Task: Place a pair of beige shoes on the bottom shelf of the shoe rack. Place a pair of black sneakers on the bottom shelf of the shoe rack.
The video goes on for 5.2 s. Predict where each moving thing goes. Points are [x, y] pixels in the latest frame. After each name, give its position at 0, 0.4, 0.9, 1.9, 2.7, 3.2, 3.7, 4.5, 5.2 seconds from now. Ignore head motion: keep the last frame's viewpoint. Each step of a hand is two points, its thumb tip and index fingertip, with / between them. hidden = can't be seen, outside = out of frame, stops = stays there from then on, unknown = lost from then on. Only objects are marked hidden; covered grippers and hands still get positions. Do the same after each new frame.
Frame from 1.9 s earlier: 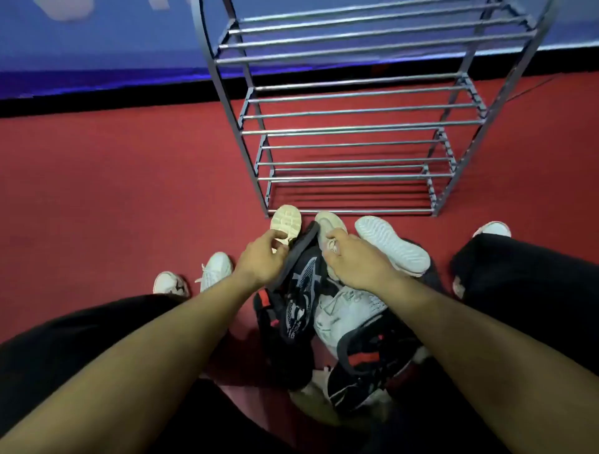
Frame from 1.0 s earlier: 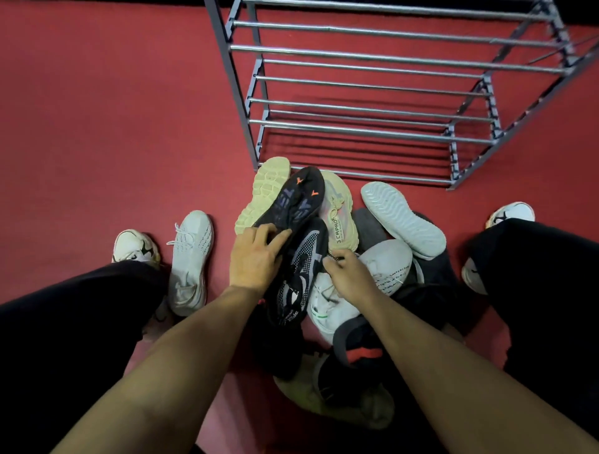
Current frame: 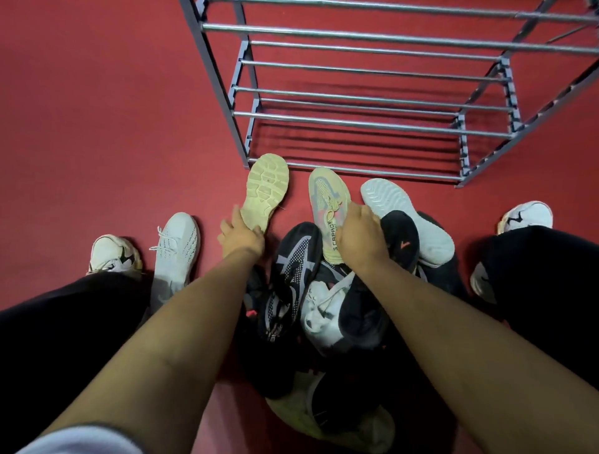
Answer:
beige sneaker: [263, 194] [271, 193] [279, 232] [272, 195] [281, 151] [285, 132] [283, 138] stops
beige sneaker: [329, 212] [330, 213] [340, 221] [337, 199] [320, 126] [319, 134] stops
dark gray sneaker with orange marks: [379, 276] [379, 276] [379, 276] [379, 276] [379, 276] [379, 276] [379, 276] [369, 252] [395, 242]
black sneaker with gray mesh pattern: [290, 281] [290, 281] [290, 281] [290, 281] [290, 281] [290, 281] [290, 281] [290, 281] [298, 301]
left hand: [256, 228]/[233, 208] [254, 231]/[237, 221] [267, 246]/[277, 244] [265, 223]/[272, 220] unknown
right hand: [345, 225]/[350, 210] [345, 239]/[360, 223] [356, 241]/[362, 231] [344, 221]/[345, 209] [324, 155]/[331, 144] [326, 158]/[331, 158] [340, 202]/[348, 189] [387, 293]/[381, 295] [398, 285]/[394, 279]

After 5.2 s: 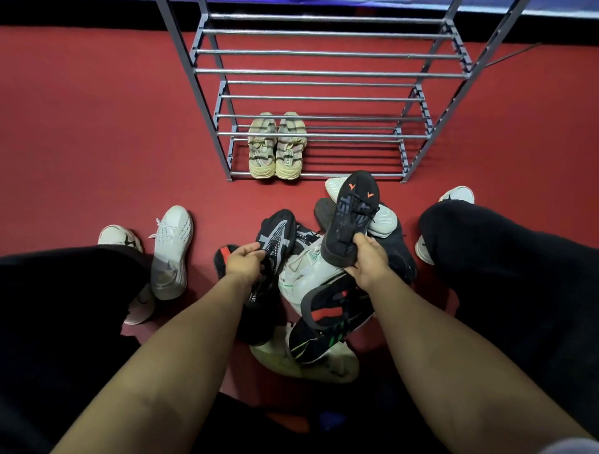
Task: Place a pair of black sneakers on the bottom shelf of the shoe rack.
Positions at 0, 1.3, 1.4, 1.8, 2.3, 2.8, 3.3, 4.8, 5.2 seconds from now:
dark gray sneaker with orange marks: [351, 217] [352, 220] [352, 220] [352, 220] [352, 220] [352, 220] [352, 220] [352, 220] [355, 232]
black sneaker with gray mesh pattern: [272, 248] [223, 239] [223, 245] [222, 256] [220, 254] [221, 254] [239, 205] [332, 148] [332, 149]
black sneaker with gray mesh pattern: [306, 239] [285, 235] [283, 234] [278, 196] [259, 255] [256, 254] [281, 199] [361, 149] [362, 151]
left hand: [264, 253]/[263, 246] [229, 251]/[237, 262] [222, 255]/[229, 268] [218, 256]/[220, 275] [214, 260]/[220, 270] [230, 270]/[229, 267] [243, 226]/[242, 217] [329, 163]/[318, 170] [336, 192]/[331, 195]
right hand: [348, 236]/[345, 234] [298, 242]/[301, 236] [303, 242]/[303, 235] [288, 207]/[290, 201] [254, 250]/[258, 252] [265, 283]/[277, 269] [293, 224]/[297, 218] [371, 162]/[376, 162] [366, 196]/[372, 199]

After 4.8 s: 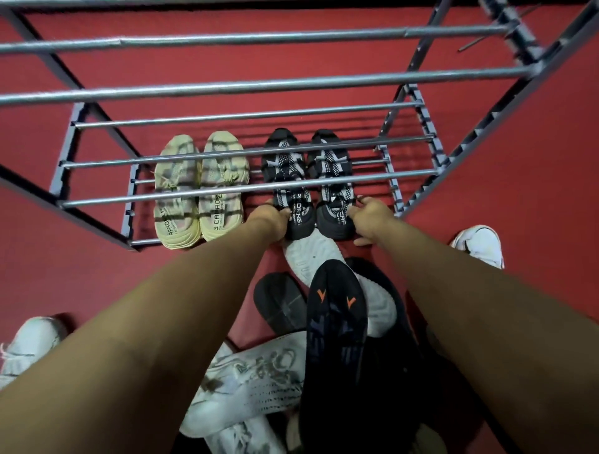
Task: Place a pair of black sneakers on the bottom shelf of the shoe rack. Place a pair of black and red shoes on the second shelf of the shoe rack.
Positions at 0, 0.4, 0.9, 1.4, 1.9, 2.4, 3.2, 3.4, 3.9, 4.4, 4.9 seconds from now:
dark gray sneaker with orange marks: [334, 342] [334, 367] outside outside outside outside hidden hidden hidden hidden hidden
black sneaker with gray mesh pattern: [288, 183] [283, 206] stops
black sneaker with gray mesh pattern: [332, 183] [331, 200] stops
black and red shoe: outside outside outside outside [327, 430] [335, 434] [255, 423] [310, 380] [298, 417] [277, 439] [289, 421]
left hand: [285, 209]/[272, 216] [295, 282]/[289, 280] [314, 452]/[305, 432] outside/[228, 447] outside/[220, 453] outside/[204, 429] [134, 440]/[154, 432] [121, 433]/[138, 423] outside outside outside/[107, 450]
right hand: [349, 206]/[356, 200] [347, 279]/[356, 274] [343, 429]/[351, 398] [288, 429]/[286, 404] [333, 446]/[342, 449] [374, 453]/[400, 439] [276, 425]/[272, 420] [331, 392]/[331, 376] [327, 417]/[311, 423] [309, 433]/[295, 453] [308, 420]/[303, 409]

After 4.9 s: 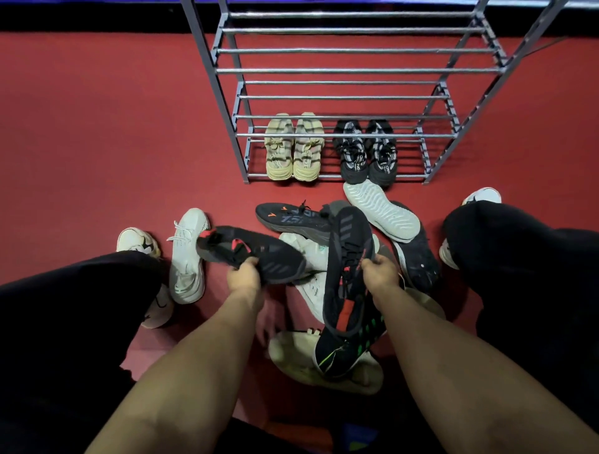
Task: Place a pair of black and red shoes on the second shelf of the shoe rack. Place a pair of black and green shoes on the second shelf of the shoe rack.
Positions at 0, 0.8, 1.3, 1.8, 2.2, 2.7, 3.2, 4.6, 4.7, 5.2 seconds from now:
black and red shoe: [347, 270] [374, 255] [374, 254] [367, 250] [378, 203] [423, 144] [420, 88] [411, 102] stops
black and red shoe: [253, 254] [315, 244] [316, 255] [320, 267] [322, 213] [348, 143] [373, 90] [372, 101] stops
black and green sneaker: [347, 346] [347, 346] [347, 346] [347, 346] [347, 346] [347, 346] [347, 346] [364, 328] [365, 328] [375, 305]
left hand: [261, 261]/[254, 256] [268, 249]/[268, 241] [277, 253]/[279, 267] [312, 305]/[311, 299] [315, 234]/[312, 235] [336, 174]/[337, 174] [368, 114]/[365, 118] [337, 315]/[329, 309] [336, 317]/[329, 315] [355, 316]/[346, 305]
right hand: [362, 260]/[358, 260] [377, 276]/[391, 256] [373, 280]/[374, 265] [363, 265]/[369, 247] [372, 226]/[380, 212] [424, 178]/[432, 156] [427, 115]/[428, 101] [374, 297]/[398, 291] [371, 296]/[391, 298] [388, 279]/[386, 283]

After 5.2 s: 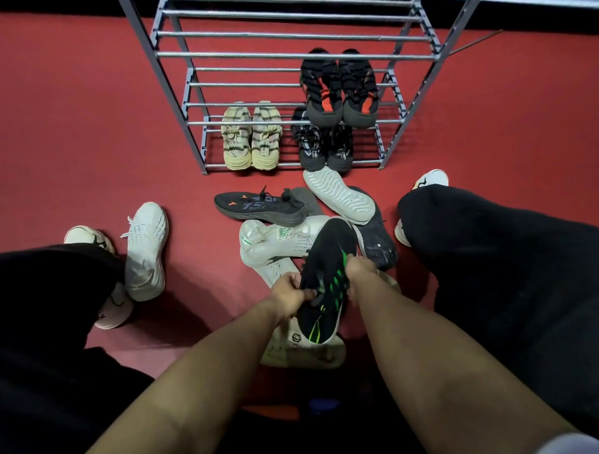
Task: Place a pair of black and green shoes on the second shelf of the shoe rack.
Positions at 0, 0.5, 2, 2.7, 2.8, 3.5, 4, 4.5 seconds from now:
black and green sneaker: [326, 281] [287, 225] [268, 226] [249, 228] [247, 223] [253, 226] [265, 230] [264, 221]
black and green sneaker: [376, 236] [376, 236] [376, 236] [376, 236] [376, 236] [376, 236] [374, 233] [368, 202]
dark gray sneaker with orange marks: [309, 202] [309, 202] [334, 238] [324, 215] [322, 209] [336, 223] [358, 244] [358, 244]
left hand: [314, 296]/[306, 287] [286, 234]/[286, 237] [262, 243]/[261, 237] [248, 248]/[243, 243] [244, 244]/[239, 238] [248, 252]/[246, 252] [264, 252]/[262, 244] [259, 248]/[255, 246]
right hand: [345, 259]/[344, 264] [303, 259]/[296, 238] [340, 251]/[354, 240] [332, 226]/[347, 219] [327, 220]/[336, 208] [352, 250]/[358, 239] [377, 244]/[385, 261] [336, 215]/[356, 212]

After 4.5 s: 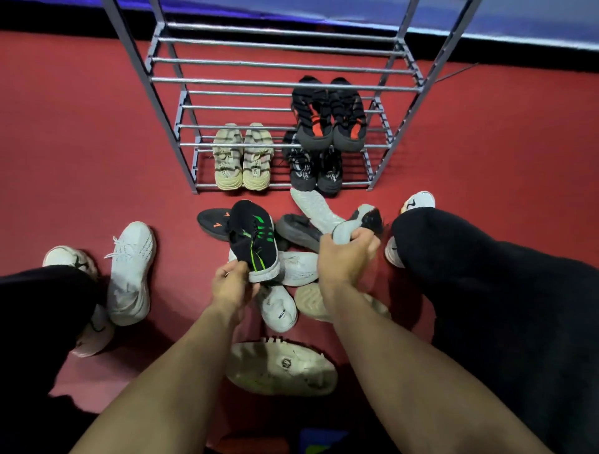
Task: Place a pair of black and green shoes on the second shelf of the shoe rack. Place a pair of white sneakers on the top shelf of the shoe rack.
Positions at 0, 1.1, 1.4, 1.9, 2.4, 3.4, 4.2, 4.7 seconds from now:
black and green sneaker: [254, 241] [282, 271] [283, 269] [281, 256] [212, 211] [219, 114] stops
black and green sneaker: [358, 226] [308, 221] [325, 244] [321, 242] [276, 204] [256, 110] stops
white sneaker with green accents: [293, 268] [293, 268] [293, 268] [293, 268] [293, 268] [293, 268] [293, 268] [262, 256]
left hand: [249, 270]/[245, 269] [276, 297]/[271, 309] [287, 305]/[275, 312] [268, 278]/[268, 286] [200, 230]/[203, 240] [210, 133]/[210, 145] [221, 247]/[224, 247] [237, 251]/[232, 263]
right hand: [327, 237]/[346, 236] [311, 263]/[322, 248] [322, 282]/[330, 262] [318, 258]/[321, 254] [298, 230]/[293, 216] [269, 135]/[275, 126] [267, 252]/[266, 248] [268, 291]/[277, 276]

